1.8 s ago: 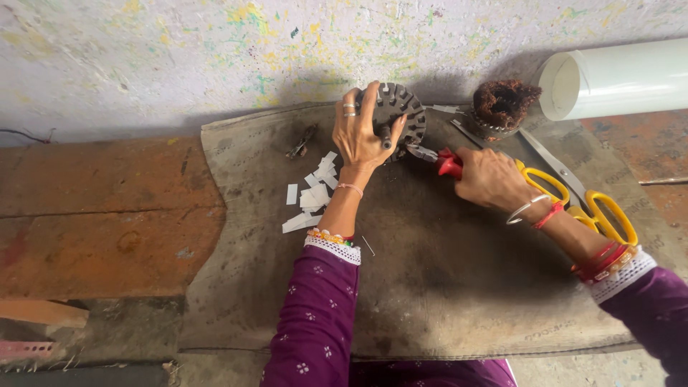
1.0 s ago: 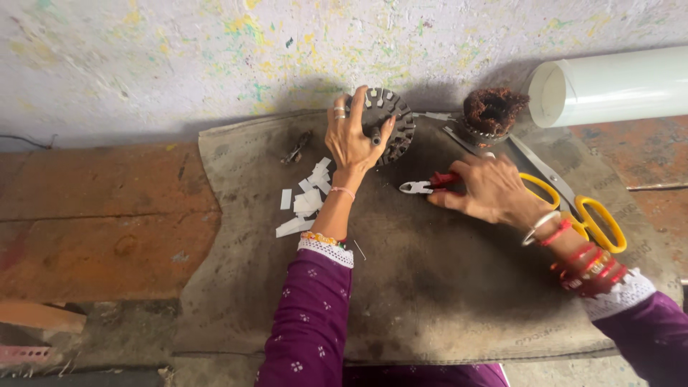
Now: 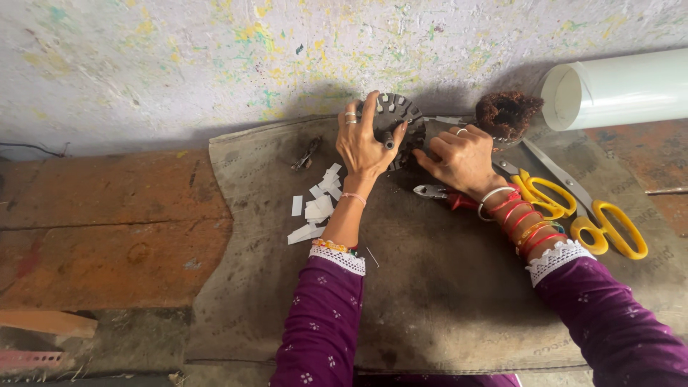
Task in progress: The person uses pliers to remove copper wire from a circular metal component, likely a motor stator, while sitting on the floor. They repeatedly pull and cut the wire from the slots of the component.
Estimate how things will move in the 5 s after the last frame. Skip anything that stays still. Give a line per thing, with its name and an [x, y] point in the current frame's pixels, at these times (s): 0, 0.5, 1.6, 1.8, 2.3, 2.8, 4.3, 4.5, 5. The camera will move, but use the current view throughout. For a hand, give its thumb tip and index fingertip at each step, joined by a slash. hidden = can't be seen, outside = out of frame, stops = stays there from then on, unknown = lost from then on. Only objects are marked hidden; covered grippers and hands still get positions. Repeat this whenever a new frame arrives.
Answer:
right hand: [418, 153]/[445, 158] [415, 153]/[443, 159] [429, 135]/[435, 142] [415, 150]/[434, 153] [408, 145]/[432, 151] [430, 159]/[421, 150] [424, 170]/[415, 161] [429, 167]/[415, 150] [430, 168]/[416, 147]

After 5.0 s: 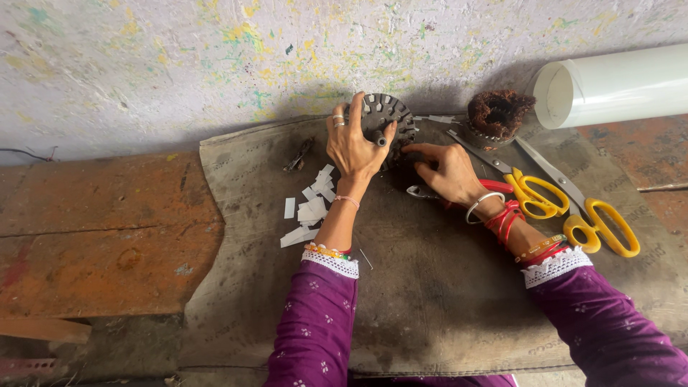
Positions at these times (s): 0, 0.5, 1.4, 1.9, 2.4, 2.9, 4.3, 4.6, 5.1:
right hand: [421, 168]/[407, 147] [420, 172]/[401, 150] [404, 153]/[428, 159] [403, 151]/[424, 158] [411, 147]/[426, 156] [399, 150]/[424, 154] [421, 165]/[406, 154] [422, 166]/[408, 151] [439, 167]/[439, 158]

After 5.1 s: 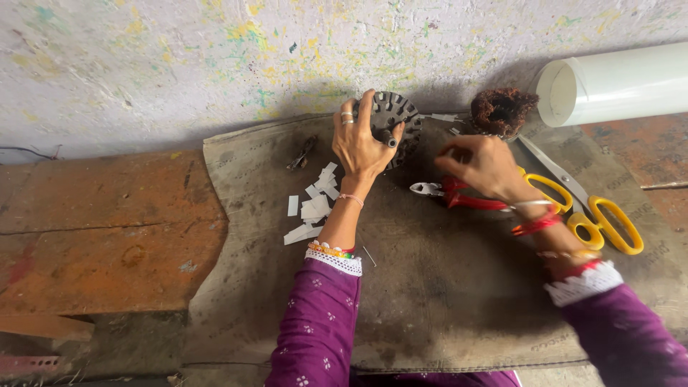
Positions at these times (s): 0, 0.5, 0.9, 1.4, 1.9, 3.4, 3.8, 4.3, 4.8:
red-handled pliers: [455, 191] [455, 190] [456, 172] [447, 165] [446, 165] [448, 175] [447, 173] [445, 156] [446, 158]
right hand: [444, 165]/[444, 157] [471, 214]/[466, 173] [469, 185]/[476, 174] [454, 180]/[469, 170] [455, 180]/[468, 170] [465, 191]/[463, 172] [459, 186]/[463, 164] [456, 175]/[456, 142] [460, 176]/[460, 150]

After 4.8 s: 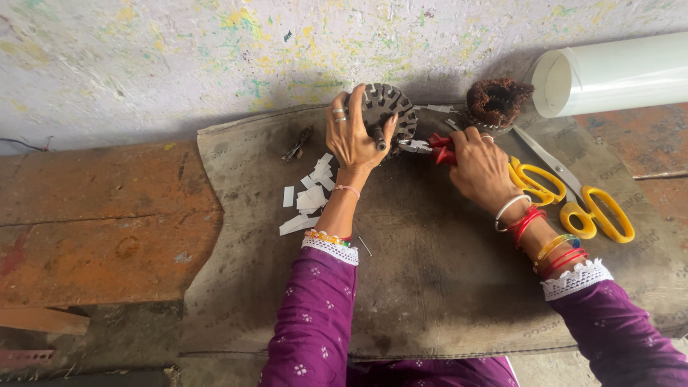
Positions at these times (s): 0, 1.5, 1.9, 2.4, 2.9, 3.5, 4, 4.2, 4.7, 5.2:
red-handled pliers: [443, 149] [444, 155] [443, 154] [445, 155] [447, 158] [453, 177] stops
right hand: [458, 168]/[457, 141] [459, 169]/[463, 150] [456, 171]/[461, 149] [452, 167]/[464, 161] [468, 172]/[467, 157] [463, 184]/[469, 167] [439, 169]/[465, 156] [412, 143]/[441, 148] [418, 152]/[410, 138] [415, 156]/[404, 135]

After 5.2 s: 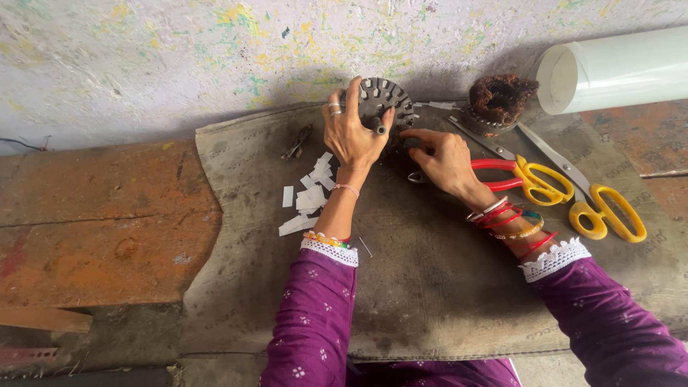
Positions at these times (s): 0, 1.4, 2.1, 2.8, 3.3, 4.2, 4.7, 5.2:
right hand: [415, 153]/[404, 132] [418, 157]/[403, 131] [417, 158]/[402, 132] [414, 163]/[400, 145] [418, 160]/[403, 134] [417, 163]/[403, 132] [409, 173]/[396, 153] [416, 161]/[404, 132]

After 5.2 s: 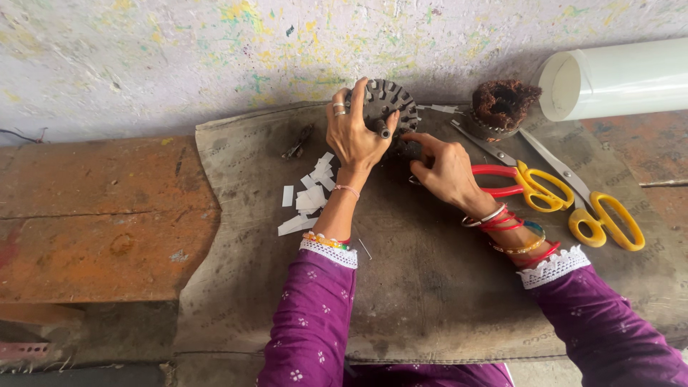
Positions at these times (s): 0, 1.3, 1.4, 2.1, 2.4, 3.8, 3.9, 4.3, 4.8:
red-handled pliers: [461, 180] [461, 180] [461, 180] [461, 180] [461, 180] [487, 118] [463, 140] [452, 145] [452, 159]
right hand: [418, 165]/[407, 135] [419, 168]/[406, 138] [420, 167]/[407, 139] [412, 166]/[408, 157] [415, 154]/[416, 147] [463, 156]/[465, 123] [448, 164]/[448, 136] [435, 164]/[435, 149] [473, 170]/[470, 161]

